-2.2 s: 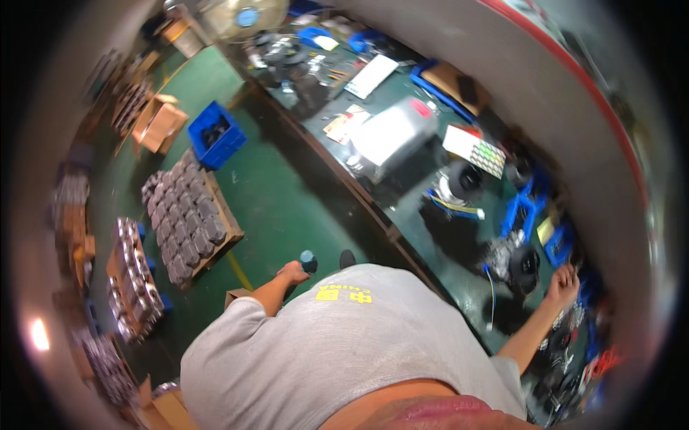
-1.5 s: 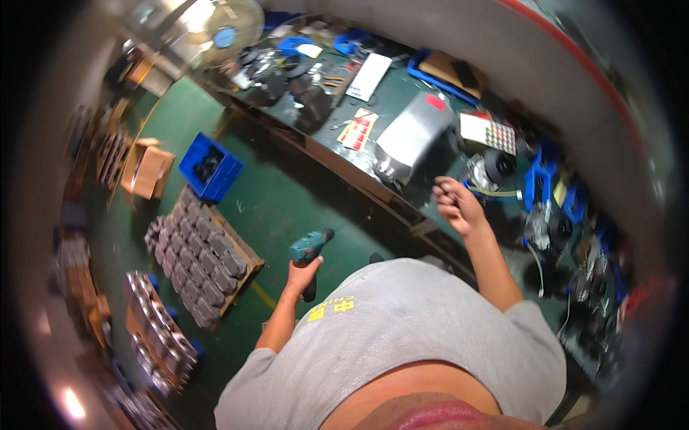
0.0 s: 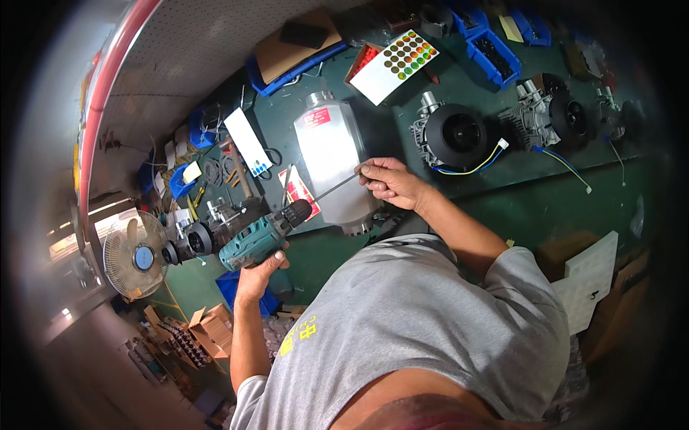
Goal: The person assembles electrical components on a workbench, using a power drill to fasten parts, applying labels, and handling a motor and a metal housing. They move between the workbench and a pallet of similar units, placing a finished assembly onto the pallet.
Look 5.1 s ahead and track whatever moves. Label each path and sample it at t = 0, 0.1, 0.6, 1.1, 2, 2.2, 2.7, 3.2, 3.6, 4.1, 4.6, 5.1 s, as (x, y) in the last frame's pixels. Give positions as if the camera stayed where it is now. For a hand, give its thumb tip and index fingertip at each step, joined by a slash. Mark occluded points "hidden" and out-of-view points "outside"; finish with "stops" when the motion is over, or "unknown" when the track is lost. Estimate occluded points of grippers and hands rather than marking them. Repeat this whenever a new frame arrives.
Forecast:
teal cordless drill: (258, 241) (262, 237) (243, 156) (286, 93) (285, 77) (271, 88) (289, 247) (312, 313) (315, 313) (316, 302) (353, 286) (346, 254)
left hand: (283, 253)/(280, 242) (287, 250)/(283, 239) (264, 182)/(260, 172) (293, 117)/(291, 102) (300, 103)/(292, 105) (294, 109)/(282, 117) (317, 261)/(314, 254) (335, 323)/(332, 316) (338, 323)/(335, 313) (342, 313)/(337, 303) (351, 301)/(343, 288) (345, 276)/(334, 265)
right hand: (367, 169)/(359, 172) (370, 166)/(362, 169) (360, 138)/(355, 150) (318, 147)/(324, 161) (328, 173)/(332, 187) (357, 180)/(358, 194) (420, 217)/(419, 218) (387, 236)/(386, 233) (392, 235)/(387, 234) (386, 219)/(385, 221) (377, 203)/(377, 203) (382, 207)/(379, 202)

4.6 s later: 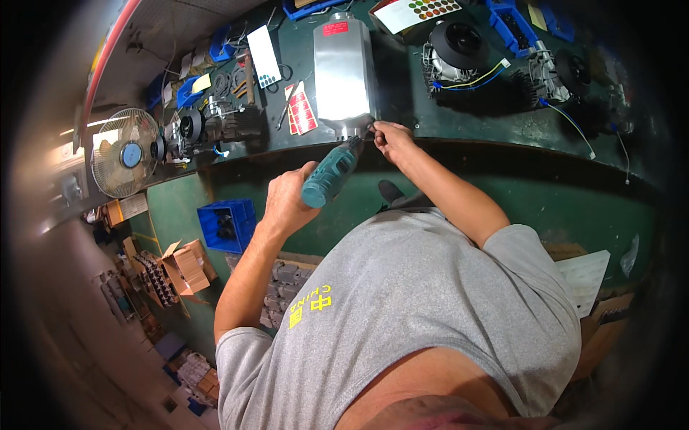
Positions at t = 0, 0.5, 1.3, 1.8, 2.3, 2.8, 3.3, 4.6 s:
teal cordless drill: (331, 175) (331, 135) (327, 113) (278, 140) (232, 123) (233, 85) (246, 38) outside
left hand: (324, 192)/(320, 175) (325, 158)/(316, 146) (336, 142)/(334, 117) (309, 157)/(306, 146) (254, 135)/(259, 125) (253, 86)/(258, 91) (258, 52)/(258, 50) (278, 16)/(279, 10)
right hand: (375, 123)/(375, 124) (379, 129)/(377, 124) (413, 128)/(410, 130) (393, 81)/(389, 82) (349, 55)/(351, 63) (347, 8)/(353, 11) (356, 17)/(360, 17) (345, 4)/(350, 4)

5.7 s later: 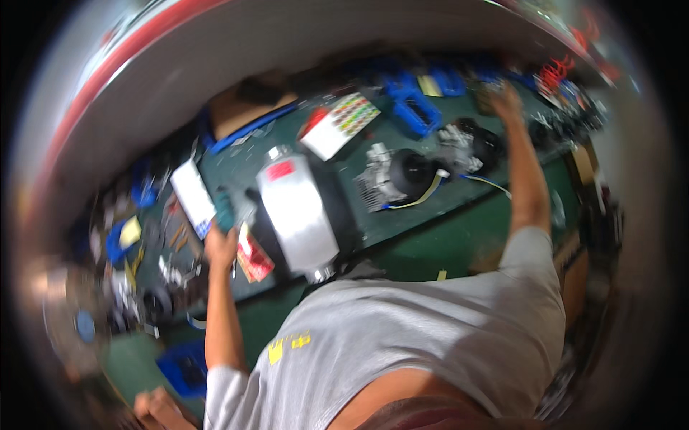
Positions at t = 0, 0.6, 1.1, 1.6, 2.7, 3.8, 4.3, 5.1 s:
teal cordless drill: (224, 210) (236, 200) (220, 200) stops
silver metal heater unit: (298, 214) (298, 214) (298, 214) (299, 217) (278, 305) (246, 300) (240, 303) (237, 270)
worn white support block with cutout: hidden hidden hidden hidden (300, 229) (300, 229) (294, 220) (290, 200)
left hand: (233, 230)/(219, 215) (231, 219)/(222, 204) (228, 219)/(217, 212) (308, 271)/(321, 262) (284, 356)/(299, 346) (230, 331)/(209, 328) (208, 286)/(206, 277) (205, 230)/(198, 231)
right hand: (492, 90)/(503, 82) (310, 120)/(304, 111) (281, 134)/(280, 132) (285, 138)/(286, 141) (255, 223)/(263, 222) (270, 221)/(271, 225) (317, 270)/(302, 258) (284, 235)/(280, 245)

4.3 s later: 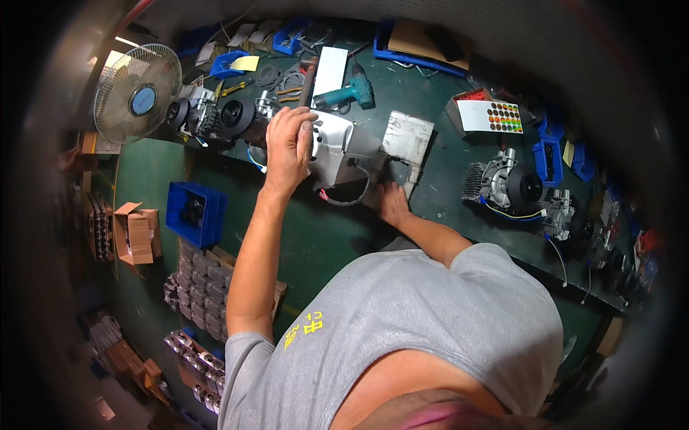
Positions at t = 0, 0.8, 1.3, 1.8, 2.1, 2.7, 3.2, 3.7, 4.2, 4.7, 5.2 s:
silver metal heater unit: (339, 148) (353, 127) (355, 136) (356, 138) (354, 136) (359, 135) (353, 138) (335, 177) (316, 221) (289, 291) (248, 322)
worn white support block with cutout: (401, 157) (419, 133) (419, 133) (419, 133) (419, 133) (419, 133) (419, 133) (419, 133) (419, 133) hidden hidden
left hand: (310, 126)/(314, 119) (346, 87)/(337, 85) (348, 87)/(331, 78) (351, 88)/(336, 82) (355, 88)/(338, 81) (362, 90)/(344, 83) (352, 132)/(332, 117) (314, 189)/(297, 178) (264, 243)/(263, 241) (248, 325)/(251, 321) (229, 353)/(229, 350)
right hand: (383, 210)/(381, 190) (402, 147)/(389, 153) (395, 183)/(382, 174) (353, 179)/(351, 179) (350, 173)/(351, 177) (366, 168)/(378, 168) (404, 140)/(400, 143) (379, 124)/(372, 138) (367, 147)/(363, 163) (307, 201)/(316, 215) (248, 247)/(258, 255)

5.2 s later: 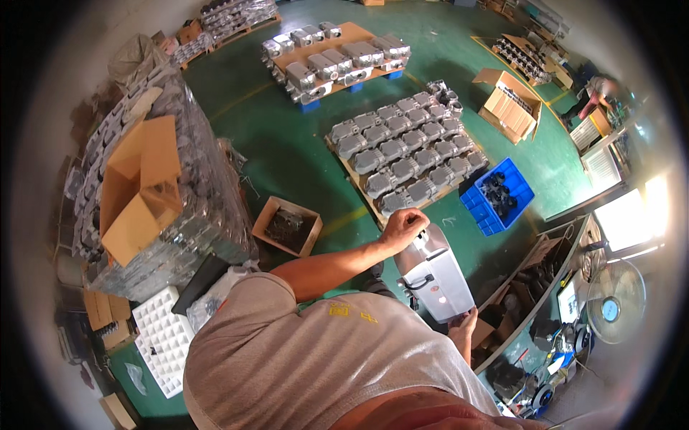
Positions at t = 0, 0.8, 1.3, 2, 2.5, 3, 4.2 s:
silver metal heater unit: (434, 274) (356, 140) (317, 91) (262, 56) (246, 44) (232, 31) (254, 10)
left hand: (424, 222)/(426, 223) (315, 103)/(318, 105) (281, 64)/(284, 66) (233, 46)/(236, 47) (223, 32)/(225, 33) (213, 29)/(215, 30) (247, 3)/(248, 4)
right hand: (474, 304)/(462, 305) (411, 147)/(409, 155) (365, 99)/(363, 106) (299, 52)/(298, 55) (277, 44)/(277, 47) (256, 26)/(254, 29) (267, 11)/(265, 13)

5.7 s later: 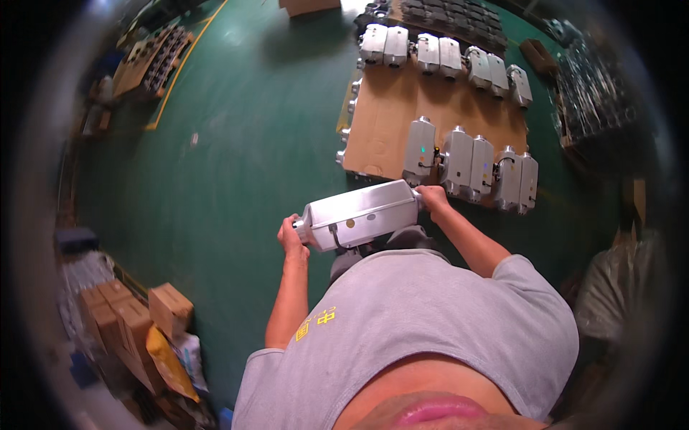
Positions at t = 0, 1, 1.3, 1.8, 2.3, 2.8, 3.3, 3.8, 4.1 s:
silver metal heater unit: (358, 215) (368, 134) (376, 138) (390, 145) stops
left hand: (291, 217)/(297, 215) (366, 93)/(367, 99) (386, 104)/(385, 110) (404, 117)/(402, 121) (424, 116)/(419, 123) (427, 120)/(421, 127) (422, 117)/(419, 124) stops
right hand: (415, 189)/(415, 194) (384, 188)/(382, 186) (377, 189)/(378, 187) (385, 186)/(386, 185) (416, 195)/(414, 198) (420, 197)/(416, 195) (418, 197)/(418, 196) (411, 197)/(416, 196) (412, 197)/(416, 197)

